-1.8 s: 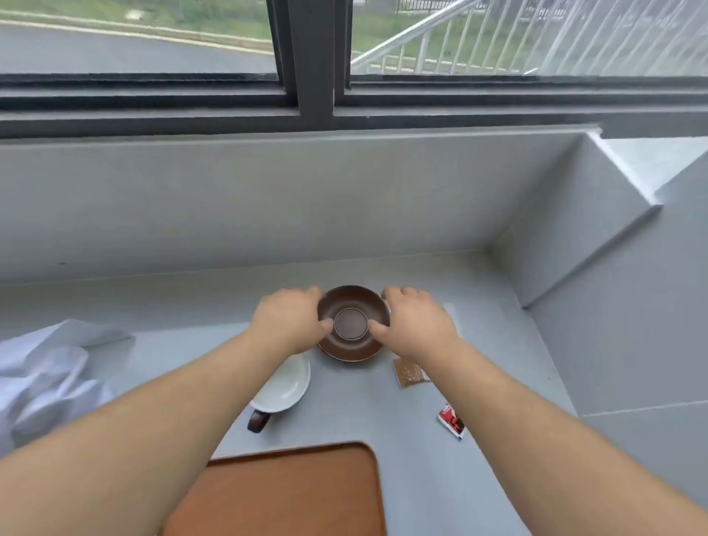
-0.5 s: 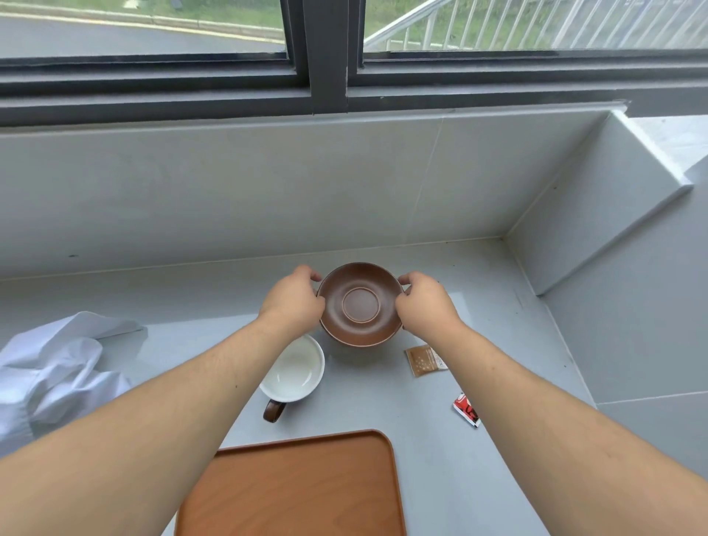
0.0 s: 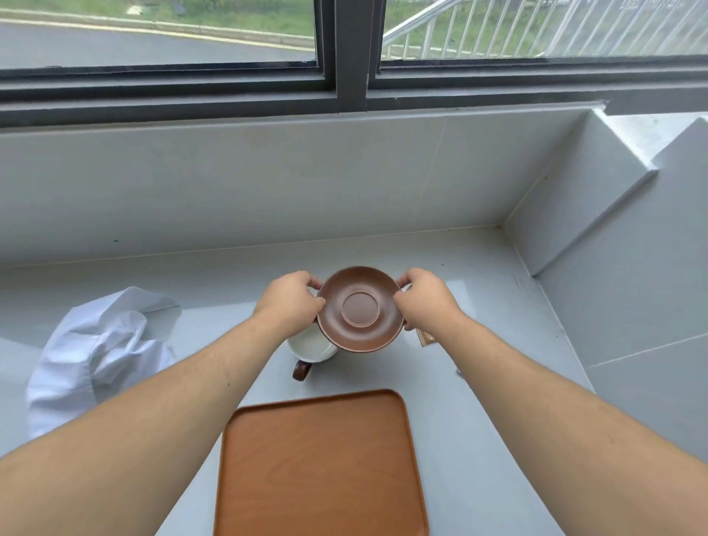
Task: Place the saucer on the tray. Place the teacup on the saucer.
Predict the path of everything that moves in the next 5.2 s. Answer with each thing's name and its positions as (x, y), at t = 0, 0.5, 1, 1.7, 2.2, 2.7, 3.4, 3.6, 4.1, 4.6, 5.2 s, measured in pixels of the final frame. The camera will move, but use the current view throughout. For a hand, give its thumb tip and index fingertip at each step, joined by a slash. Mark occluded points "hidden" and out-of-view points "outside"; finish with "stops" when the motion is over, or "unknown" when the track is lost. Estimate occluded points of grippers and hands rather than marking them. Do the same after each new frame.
brown saucer: (361, 309) (336, 369) (319, 432) (321, 458) (325, 457) (324, 456) (325, 464) stops
left hand: (318, 298)/(322, 288) (282, 372)/(286, 362) (255, 444)/(261, 432) (262, 469)/(262, 461) (270, 463)/(268, 458) (270, 462)/(270, 456) (269, 453)/(268, 446) (271, 433)/(271, 423) (297, 379)/(288, 364) (304, 368)/(296, 378) (281, 348)/(281, 352)
right hand: (407, 298)/(397, 293) (383, 364)/(370, 357) (365, 435)/(348, 427) (364, 456)/(351, 451) (369, 454)/(356, 451) (368, 451)/(355, 447) (362, 437)/(353, 432) (358, 413)/(350, 403) (350, 325)/(347, 310) (334, 307)/(322, 302) (344, 328)/(332, 315)

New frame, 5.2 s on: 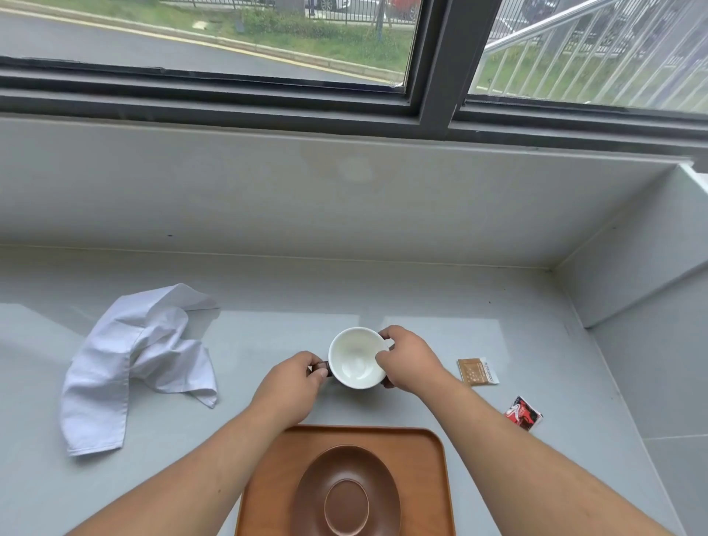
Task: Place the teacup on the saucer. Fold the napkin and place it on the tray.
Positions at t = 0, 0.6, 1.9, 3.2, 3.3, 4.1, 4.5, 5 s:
brown teacup with white inside: (358, 358) (360, 390) (345, 508) (348, 511) (348, 509) (349, 515) (337, 524) (337, 524)
left hand: (320, 368)/(320, 373) (317, 394)/(319, 398) (294, 515)/(290, 527) (297, 522)/(294, 529) (297, 522)/(294, 529) (290, 504)/(284, 507) (228, 432)/(218, 404) (135, 378)/(135, 349)
right hand: (389, 357)/(376, 341) (393, 388)/(382, 377) (381, 515)/(368, 496) (383, 514)/(374, 501) (383, 515)/(375, 497) (378, 488)/(369, 476) (294, 422)/(290, 406) (188, 383)/(188, 371)

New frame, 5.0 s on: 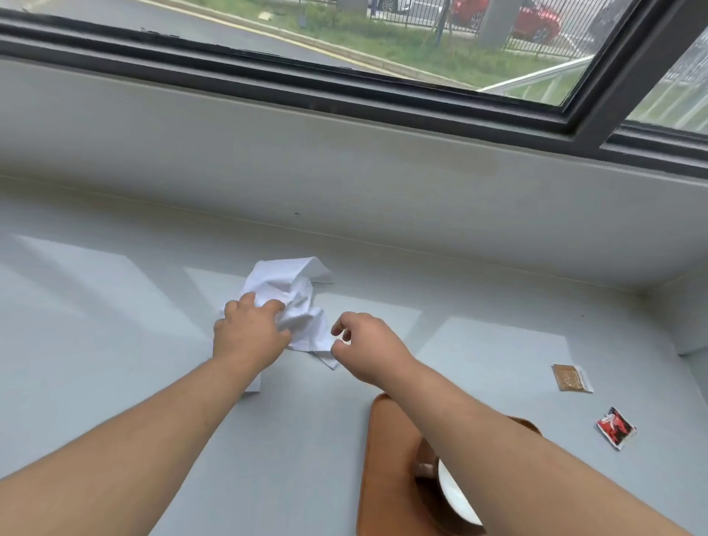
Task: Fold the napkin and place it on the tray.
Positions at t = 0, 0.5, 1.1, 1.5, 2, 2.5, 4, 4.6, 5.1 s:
white cloth napkin: (283, 309) (280, 313) (270, 331) (283, 342) (276, 370) (280, 375) (299, 286) (232, 259) (256, 370)
left hand: (285, 331)/(280, 306) (270, 332)/(271, 321) (227, 309)/(226, 307) (235, 285)/(238, 292) (232, 286)/(232, 293) (256, 285)/(222, 303) (143, 192)/(171, 193) (96, 233)/(131, 232) (98, 438)/(127, 442)
right hand: (341, 341)/(334, 332) (301, 313)/(291, 297) (265, 294)/(277, 292) (291, 299)/(288, 285) (292, 296)/(299, 300) (278, 290)/(318, 305) (306, 192)/(333, 202) (316, 257)/(350, 261) (327, 461)/(328, 466)

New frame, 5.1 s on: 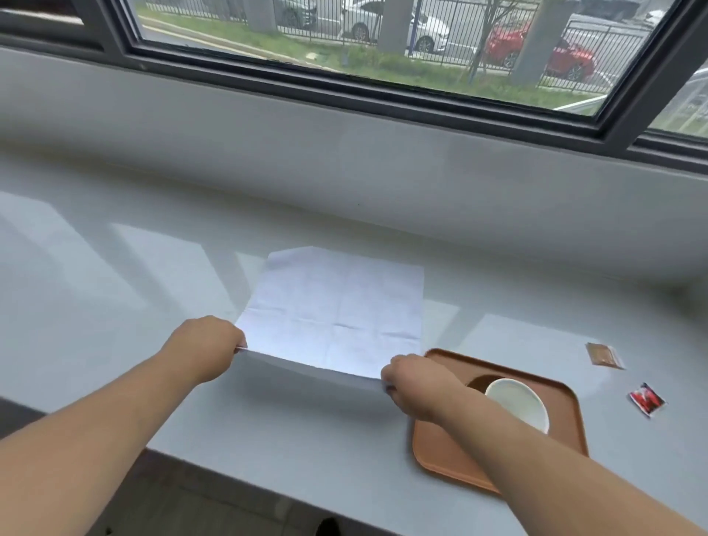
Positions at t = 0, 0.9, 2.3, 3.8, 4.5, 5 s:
white cloth napkin: (335, 312) (316, 333) (323, 303) (319, 301) (321, 287) (325, 281)
left hand: (225, 342)/(240, 352) (229, 364)/(228, 369) (253, 260)/(240, 270) (245, 335)/(252, 321) (250, 284)/(246, 287) (252, 268)/(241, 276)
right hand: (393, 380)/(393, 387) (392, 378)/(395, 383) (400, 264)/(403, 271) (395, 345)/(389, 331) (409, 293)/(405, 293) (406, 265)/(403, 268)

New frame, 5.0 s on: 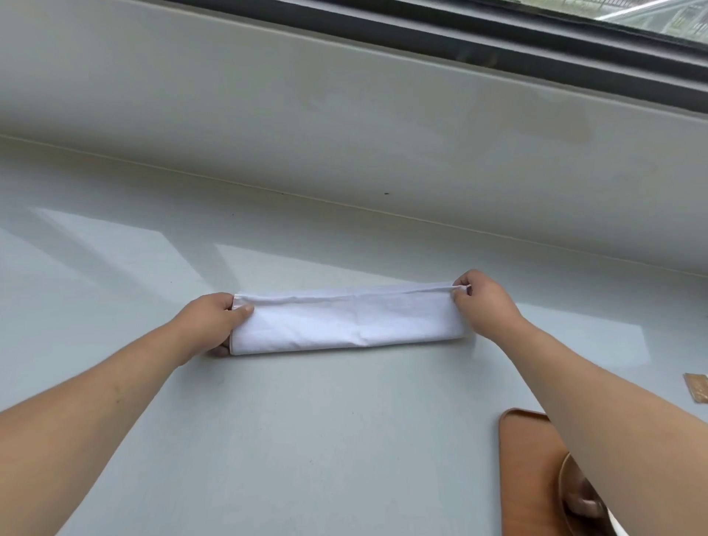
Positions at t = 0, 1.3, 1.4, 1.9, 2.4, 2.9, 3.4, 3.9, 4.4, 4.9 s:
white cloth napkin: (353, 319) (354, 316) (354, 331) (354, 346) (351, 339) (351, 343) (434, 349) (486, 328) (456, 325) (456, 331)
left hand: (245, 307)/(231, 323) (259, 335)/(256, 336) (252, 347)/(252, 348) (244, 335)/(240, 346) (249, 325)/(223, 329) (242, 320)/(232, 326) (425, 324)/(416, 311) (499, 314)/(482, 299) (442, 344)/(416, 308) (427, 311)/(429, 307)
right hand: (461, 287)/(457, 290) (462, 327)/(457, 326) (461, 345)/(459, 345) (465, 340)/(467, 343) (454, 321)/(467, 326) (459, 324)/(473, 336) (482, 340)/(479, 332) (496, 334)/(489, 320) (499, 332)/(489, 319) (494, 340)/(485, 327)

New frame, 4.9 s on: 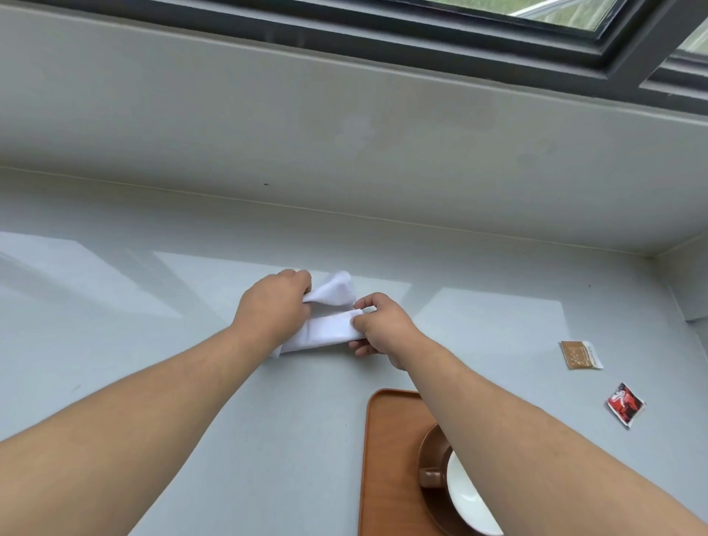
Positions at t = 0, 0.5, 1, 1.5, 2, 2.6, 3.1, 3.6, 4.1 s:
white cloth napkin: (325, 317) (339, 315) (324, 308) (324, 318) (318, 303) (322, 319) (321, 333) (330, 336) (362, 373)
left hand: (294, 299)/(298, 295) (281, 344)/(305, 332) (277, 327)/(272, 298) (300, 317)/(287, 304) (254, 283)/(265, 262) (296, 326)/(288, 324) (275, 347)/(260, 348) (287, 365)/(285, 362) (342, 434)/(330, 429)
right hand: (362, 323)/(356, 311) (359, 285)/(350, 305) (357, 312)/(355, 296) (348, 329)/(339, 311) (353, 328)/(344, 307) (362, 317)/(360, 299) (366, 318)/(370, 316) (376, 310)/(372, 300) (390, 321)/(384, 313)

